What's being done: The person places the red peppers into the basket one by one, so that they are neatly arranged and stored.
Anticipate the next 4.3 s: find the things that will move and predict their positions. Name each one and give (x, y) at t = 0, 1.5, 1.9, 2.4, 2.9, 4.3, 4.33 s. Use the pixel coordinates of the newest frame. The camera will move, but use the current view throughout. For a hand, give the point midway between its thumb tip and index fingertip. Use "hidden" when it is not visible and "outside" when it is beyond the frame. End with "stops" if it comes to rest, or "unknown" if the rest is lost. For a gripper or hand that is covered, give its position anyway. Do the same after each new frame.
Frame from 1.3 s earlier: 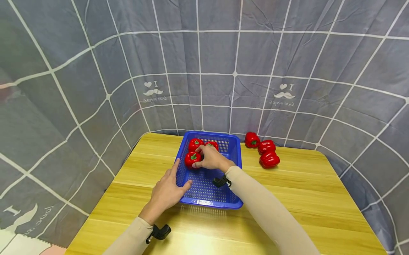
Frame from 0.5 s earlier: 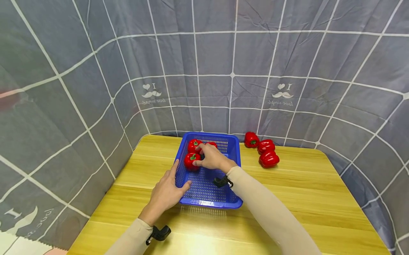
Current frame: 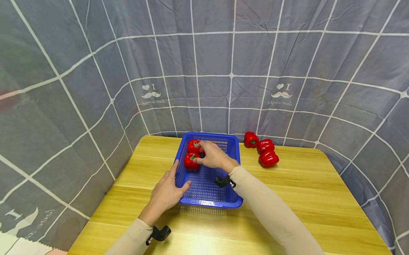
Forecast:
right hand: (193, 154) (208, 148) (218, 146) (230, 143) (245, 143) (266, 149) (266, 149)

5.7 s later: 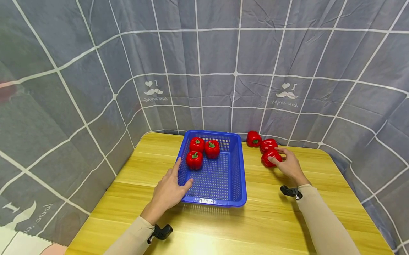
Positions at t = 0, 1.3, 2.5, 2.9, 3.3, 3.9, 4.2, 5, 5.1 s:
red bell pepper: (271, 159) (271, 159) (271, 161) (271, 161) (270, 159) (268, 160) (266, 158) (259, 152) (258, 152)
right hand: (271, 153) (271, 154) (270, 156) (270, 156) (268, 154) (264, 155) (262, 152) (256, 148) (256, 147)

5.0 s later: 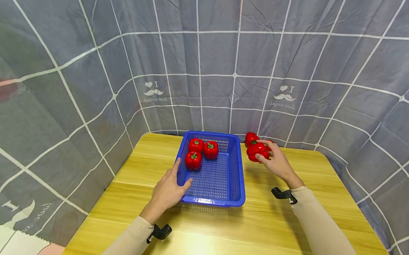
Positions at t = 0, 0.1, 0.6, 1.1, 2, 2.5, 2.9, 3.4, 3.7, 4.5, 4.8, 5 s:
red bell pepper: (258, 152) (257, 152) (250, 148) (242, 149) (234, 149) (228, 150) (222, 152) (217, 154) (214, 158) (212, 161) stops
right hand: (255, 149) (254, 148) (247, 144) (240, 144) (232, 145) (223, 148) (218, 150) (212, 152) (210, 155) (208, 160) stops

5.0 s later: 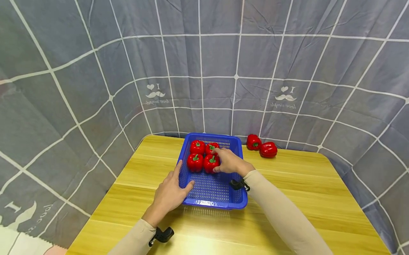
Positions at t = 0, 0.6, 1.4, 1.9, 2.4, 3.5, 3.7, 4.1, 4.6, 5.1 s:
right hand: (210, 162) (212, 157) (224, 147) (239, 139) (248, 138) (249, 146) (249, 147) (248, 149) (249, 148) (251, 147)

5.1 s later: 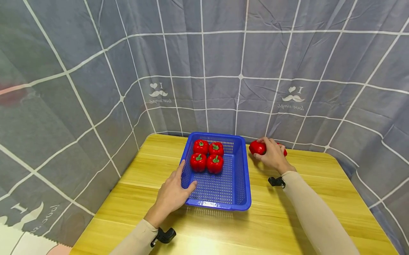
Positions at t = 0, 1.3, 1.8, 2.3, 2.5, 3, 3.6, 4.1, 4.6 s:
red bell pepper: (258, 147) (259, 147) (258, 143) (255, 143) (252, 144) (246, 146) (239, 148) (233, 149) (226, 149)
right hand: (255, 148) (256, 147) (257, 142) (252, 142) (250, 142) (244, 143) (236, 146) (231, 145) (224, 147)

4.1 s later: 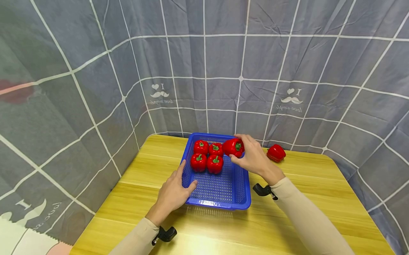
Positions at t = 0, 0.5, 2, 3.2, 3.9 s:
red bell pepper: (233, 148) (226, 149) (213, 159) (201, 170) (197, 176)
right hand: (231, 145) (224, 147) (208, 158) (198, 170) (193, 176)

